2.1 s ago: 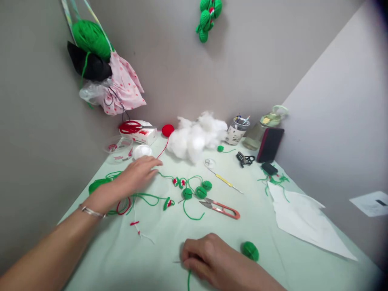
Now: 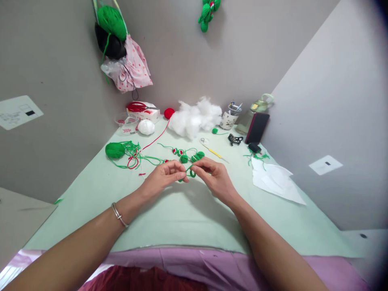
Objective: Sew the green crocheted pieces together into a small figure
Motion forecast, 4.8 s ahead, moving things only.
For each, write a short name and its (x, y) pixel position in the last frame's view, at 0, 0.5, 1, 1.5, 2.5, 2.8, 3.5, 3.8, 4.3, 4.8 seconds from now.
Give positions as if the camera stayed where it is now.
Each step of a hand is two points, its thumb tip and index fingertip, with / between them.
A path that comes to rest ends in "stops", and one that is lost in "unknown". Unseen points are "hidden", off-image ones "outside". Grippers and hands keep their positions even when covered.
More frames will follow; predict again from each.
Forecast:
green crocheted piece with ring loop: (190, 173) (193, 173) (188, 181) (191, 173) (185, 176) stops
thin metal yarn needle: hidden hidden hidden hidden (194, 167) (192, 168) (188, 170) stops
left hand: (187, 174)/(185, 173) (187, 170)/(190, 178) (180, 164)/(185, 168) (190, 176)/(192, 179) (185, 169)/(188, 175) stops
right hand: (193, 167)/(192, 173) (193, 167)/(193, 173) (191, 172)/(190, 179) (195, 167)/(192, 173) (201, 161)/(198, 155) (194, 166)/(196, 169) (189, 170)/(189, 171) stops

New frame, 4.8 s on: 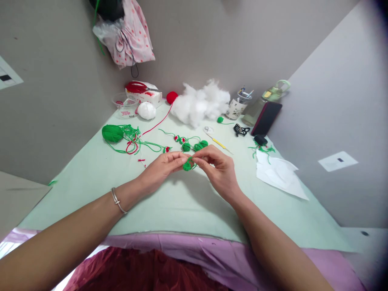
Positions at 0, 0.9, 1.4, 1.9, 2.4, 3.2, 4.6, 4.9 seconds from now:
green crocheted oval body: (219, 182) (219, 182) (219, 182) (219, 182) (219, 182) (183, 189) (193, 173) (193, 173)
green crocheted piece with ring loop: (188, 165) (192, 166) (191, 165) (189, 166) (190, 171) (190, 191) (192, 187) (192, 187)
thin metal yarn needle: (191, 158) hidden hidden hidden hidden (214, 142) (193, 161) (200, 146)
left hand: (190, 159)/(192, 165) (191, 160)/(189, 166) (190, 159)/(187, 165) (190, 158)/(189, 163) (191, 164)/(188, 163) (196, 181)/(193, 182) (194, 165)/(189, 170) (155, 131)/(149, 118)
right hand: (193, 159)/(192, 161) (192, 160)/(192, 165) (190, 161)/(191, 164) (193, 158)/(191, 160) (191, 161)/(187, 160) (219, 140)/(219, 146) (194, 157)/(196, 164) (208, 147)/(200, 147)

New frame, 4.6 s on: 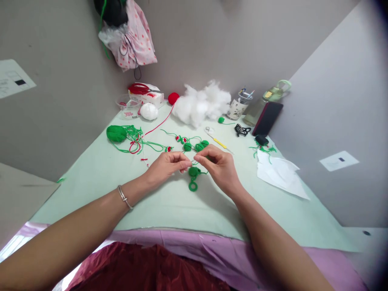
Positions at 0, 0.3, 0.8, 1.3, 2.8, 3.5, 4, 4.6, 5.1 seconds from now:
green crocheted oval body: (193, 171) (193, 171) (194, 175) (184, 158) (183, 149) (184, 150) (185, 153) stops
green crocheted piece with ring loop: (193, 185) (193, 185) (192, 185) (188, 168) (189, 156) (191, 158) (191, 159) stops
thin metal yarn needle: (193, 160) (201, 146) (209, 137) (201, 144) (196, 150) (193, 154) (192, 155) (192, 159) (192, 159)
left hand: (195, 164)/(190, 169) (158, 131)/(151, 119) (193, 177)/(202, 174) (190, 167)/(187, 154) (186, 151)/(189, 144) (186, 151)/(190, 146) (189, 158)/(189, 148) (191, 162)/(187, 151) (190, 161)/(187, 151)
right hand: (195, 156)/(196, 162) (208, 146)/(200, 146) (215, 143)/(212, 138) (209, 148)/(203, 147) (202, 152)/(199, 153) (200, 155)/(194, 156) (198, 157)/(192, 157) (193, 157)/(194, 160) (194, 159)/(191, 160)

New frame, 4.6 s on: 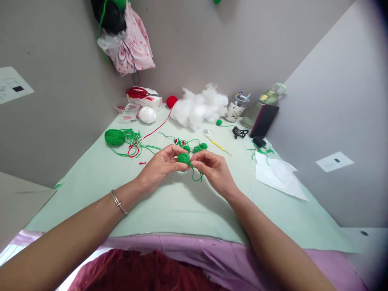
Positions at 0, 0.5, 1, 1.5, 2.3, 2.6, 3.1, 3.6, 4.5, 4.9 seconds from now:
green crocheted oval body: (183, 158) (182, 158) (184, 159) (183, 158) (185, 163) (190, 164) (188, 168) (188, 171) (186, 165) (183, 156)
green crocheted piece with ring loop: (190, 163) (189, 164) (190, 166) (189, 165) hidden hidden hidden (188, 181) (189, 171) (187, 161)
thin metal yarn needle: (190, 162) (191, 163) (191, 163) hidden hidden hidden hidden (199, 157) (231, 135) (193, 157)
left hand: (189, 165)/(185, 155) (188, 164)/(186, 154) (189, 165)/(188, 155) (189, 163)/(187, 156) (193, 170)/(191, 161) (196, 173)/(195, 165) (193, 173)/(193, 167) (195, 175)/(197, 172) (190, 167)/(193, 161) (185, 161)/(189, 152)
right hand: (191, 161)/(192, 163) (193, 162)/(190, 163) (191, 162)/(193, 166) (194, 164)/(190, 164) (193, 164)/(187, 164) (194, 161)/(193, 166) (190, 162)/(191, 165) (202, 151)/(203, 159) (233, 135)/(232, 137) (199, 159)/(197, 160)

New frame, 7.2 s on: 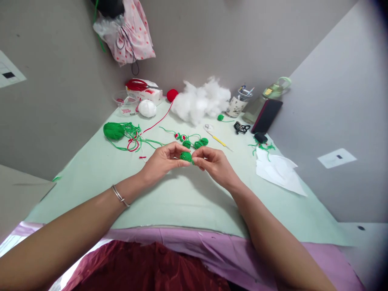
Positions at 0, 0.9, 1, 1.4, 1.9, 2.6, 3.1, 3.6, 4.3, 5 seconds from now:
green crocheted oval body: (186, 157) (191, 166) (189, 164) (192, 169) (188, 158) (183, 154) (183, 153) (183, 154) (183, 149) (191, 164)
green crocheted piece with ring loop: hidden hidden hidden (194, 175) (192, 163) hidden hidden hidden hidden (181, 171)
thin metal yarn needle: (192, 159) (198, 152) (204, 148) (231, 132) (197, 150) (190, 160) (190, 158) (189, 159) (188, 156) (194, 157)
left hand: (191, 163)/(189, 153) (195, 173)/(196, 164) (194, 169)/(198, 165) (195, 175)/(200, 170) (191, 161)/(191, 154) (189, 161)/(183, 152) (189, 159)/(180, 151) (190, 161)/(180, 152) (189, 154)/(185, 148) (193, 165)/(195, 163)
right hand: (191, 159)/(194, 162) (202, 149)/(201, 155) (200, 148)/(200, 156) (233, 130)/(233, 137) (203, 151)/(203, 154) (195, 161)/(194, 165) (191, 158)/(190, 160) (189, 159)/(190, 162) (189, 159)/(189, 162) (194, 156)/(194, 159)

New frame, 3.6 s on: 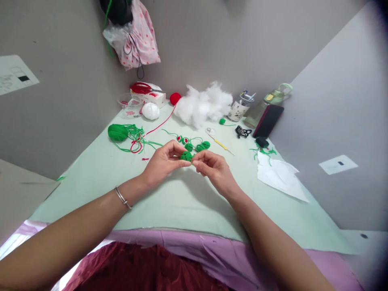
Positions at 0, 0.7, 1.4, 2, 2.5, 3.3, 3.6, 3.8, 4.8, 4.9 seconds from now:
green crocheted oval body: (186, 157) (187, 152) (194, 167) (194, 167) (194, 171) (187, 156) stops
thin metal yarn needle: (192, 162) (191, 160) (197, 160) (195, 157) (220, 142) (197, 157) stops
left hand: (193, 164)/(183, 155) (192, 158)/(188, 151) (196, 168)/(198, 166) (196, 163)/(200, 165) (199, 172)/(198, 171) (191, 162)/(192, 152) stops
right hand: (192, 162)/(193, 165) (193, 162)/(193, 165) (198, 159)/(198, 162) (198, 156)/(198, 160) (222, 142)/(227, 147) (202, 160)/(199, 163) (202, 161)/(199, 166) stops

